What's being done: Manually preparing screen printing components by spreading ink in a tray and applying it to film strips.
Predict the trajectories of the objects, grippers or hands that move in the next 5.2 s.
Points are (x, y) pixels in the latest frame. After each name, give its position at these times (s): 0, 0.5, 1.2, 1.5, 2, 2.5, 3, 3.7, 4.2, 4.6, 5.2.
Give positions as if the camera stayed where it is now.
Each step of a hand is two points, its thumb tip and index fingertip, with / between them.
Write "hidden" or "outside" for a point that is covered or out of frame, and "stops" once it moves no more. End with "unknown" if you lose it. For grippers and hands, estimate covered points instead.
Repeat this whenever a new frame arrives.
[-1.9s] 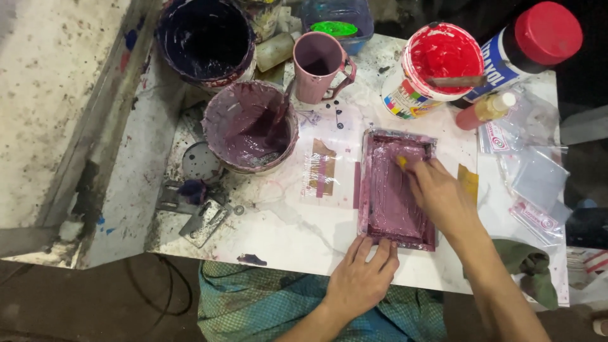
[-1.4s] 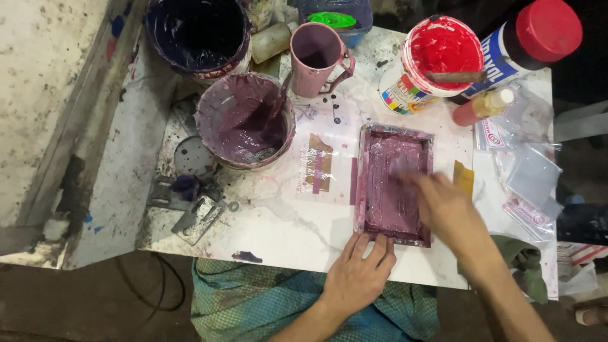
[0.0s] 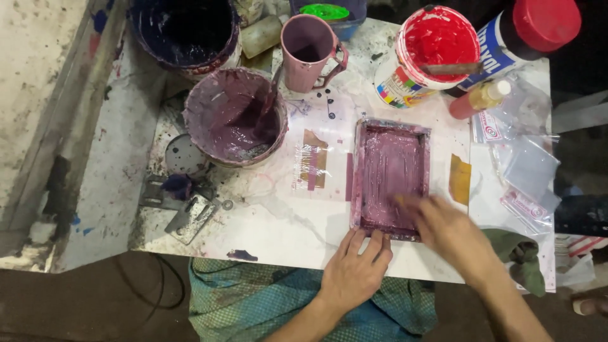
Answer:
small orange squeegee: (398, 201) (390, 211) (397, 213) (403, 175) (409, 157) (408, 155) (417, 153) (388, 194) (417, 159) (416, 155) (415, 134)
right hand: (411, 216)/(402, 197) (408, 228)/(390, 206) (405, 221)/(394, 210) (414, 187)/(410, 175) (413, 163)/(412, 157) (412, 159)/(415, 150) (415, 161)/(421, 152) (404, 210)/(388, 193) (418, 165)/(419, 157) (418, 163)/(419, 152) (421, 141)/(412, 135)

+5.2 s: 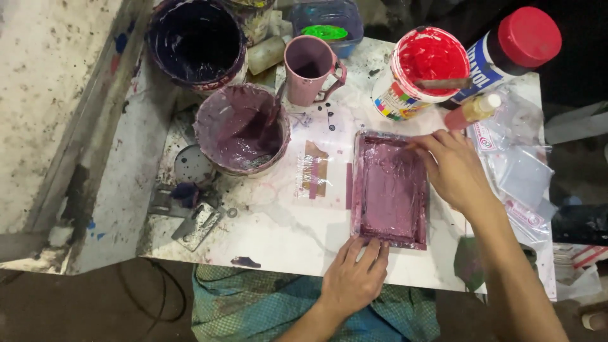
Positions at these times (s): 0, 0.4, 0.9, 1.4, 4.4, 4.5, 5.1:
ink-covered screen printing frame: (389, 190) (390, 191) (390, 191) (396, 196) (428, 203) (414, 209) (334, 230)
dark green rag: (494, 264) (494, 264) (494, 264) (494, 264) (494, 264) (494, 264) (509, 268)
left hand: (382, 264)/(386, 246) (382, 264)/(386, 245) (316, 200)/(321, 178) (289, 198)/(308, 162) (342, 259)/(342, 225) (352, 256)/(348, 242) (288, 261)/(290, 257)
right hand: (417, 153)/(408, 146) (428, 156)/(432, 128) (421, 235)/(427, 224) (429, 238)/(431, 230) (455, 251)/(462, 241) (444, 258)/(450, 248) (482, 243)/(525, 239)

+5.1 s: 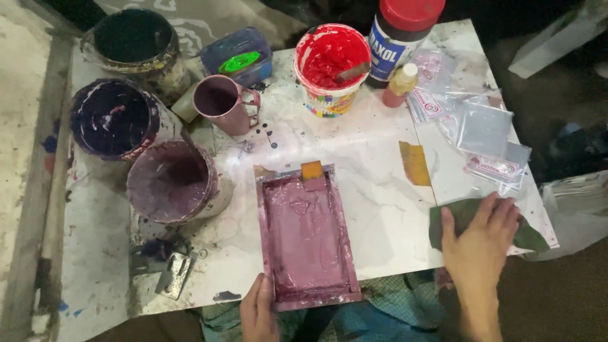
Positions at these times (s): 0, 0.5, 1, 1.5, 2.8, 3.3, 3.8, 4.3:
ink-covered screen printing frame: (307, 237) (282, 251) (299, 254) (292, 257) (304, 270) (293, 257) (301, 257) (302, 250)
dark green rag: (486, 226) (418, 221) (393, 213) (369, 205) (312, 176) (388, 165) (370, 232) (511, 205)
left hand: (265, 280)/(272, 275) (253, 318)/(244, 301) (256, 306)/(250, 295) (248, 311)/(257, 312) (256, 308)/(268, 306) (246, 289)/(247, 284) (256, 284)/(266, 284) (267, 306)/(257, 284)
right hand: (445, 210)/(490, 192) (383, 225)/(405, 194) (541, 284)/(583, 246) (338, 251)/(330, 205) (292, 242)/(281, 202) (358, 191)/(363, 156) (354, 278)/(341, 249) (472, 218)/(489, 193)

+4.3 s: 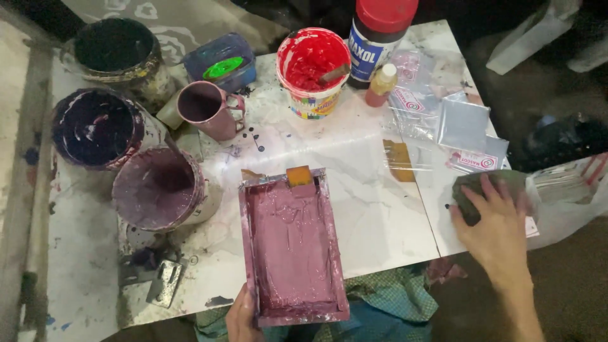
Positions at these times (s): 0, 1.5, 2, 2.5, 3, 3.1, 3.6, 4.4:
ink-covered screen printing frame: (293, 249) (281, 259) (282, 259) (286, 259) (284, 259) (284, 261) (282, 269) (273, 268)
plain clear film sheet: (413, 138) (379, 210) (399, 204) (381, 196) (361, 169) (355, 161) (347, 173) (351, 175)
left hand: (260, 306)/(249, 284) (238, 292)/(237, 298) (238, 310)/(242, 297) (238, 310)/(250, 287) (239, 315)/(247, 299) (237, 312)/(244, 293) (234, 309)/(237, 306) (224, 305)/(226, 303)
right hand: (454, 209)/(469, 184) (393, 213)/(408, 192) (439, 196)/(435, 187) (417, 196)/(407, 171) (387, 174)/(389, 165) (382, 158)/(381, 154) (377, 205)/(363, 199) (318, 214)/(314, 171)

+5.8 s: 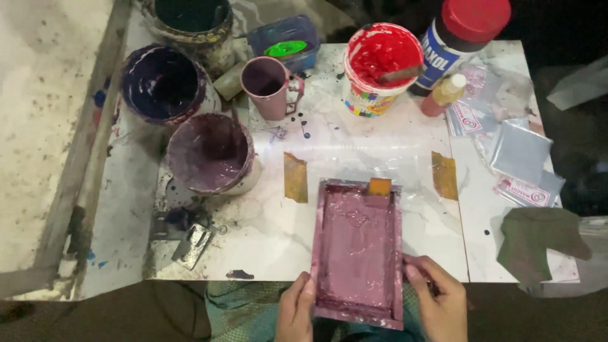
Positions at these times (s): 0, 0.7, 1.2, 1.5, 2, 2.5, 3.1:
ink-covered screen printing frame: (358, 253) (322, 182) (319, 179) (318, 179) (312, 176) (305, 183) (299, 184)
small orange squeegee: (379, 190) (379, 190) (379, 190) (379, 190) (379, 190) (331, 148) (331, 181)
left hand: (308, 286)/(306, 275) (292, 213)/(287, 227) (292, 213)/(286, 226) (291, 213)/(284, 226) (317, 230)/(273, 192) (319, 237)/(278, 192) (314, 236)/(276, 193)
right hand: (410, 264)/(399, 256) (359, 193)/(357, 176) (357, 192)/(351, 184) (356, 193)/(353, 183) (353, 160)/(350, 142) (326, 154)/(322, 145) (344, 199)/(313, 180)

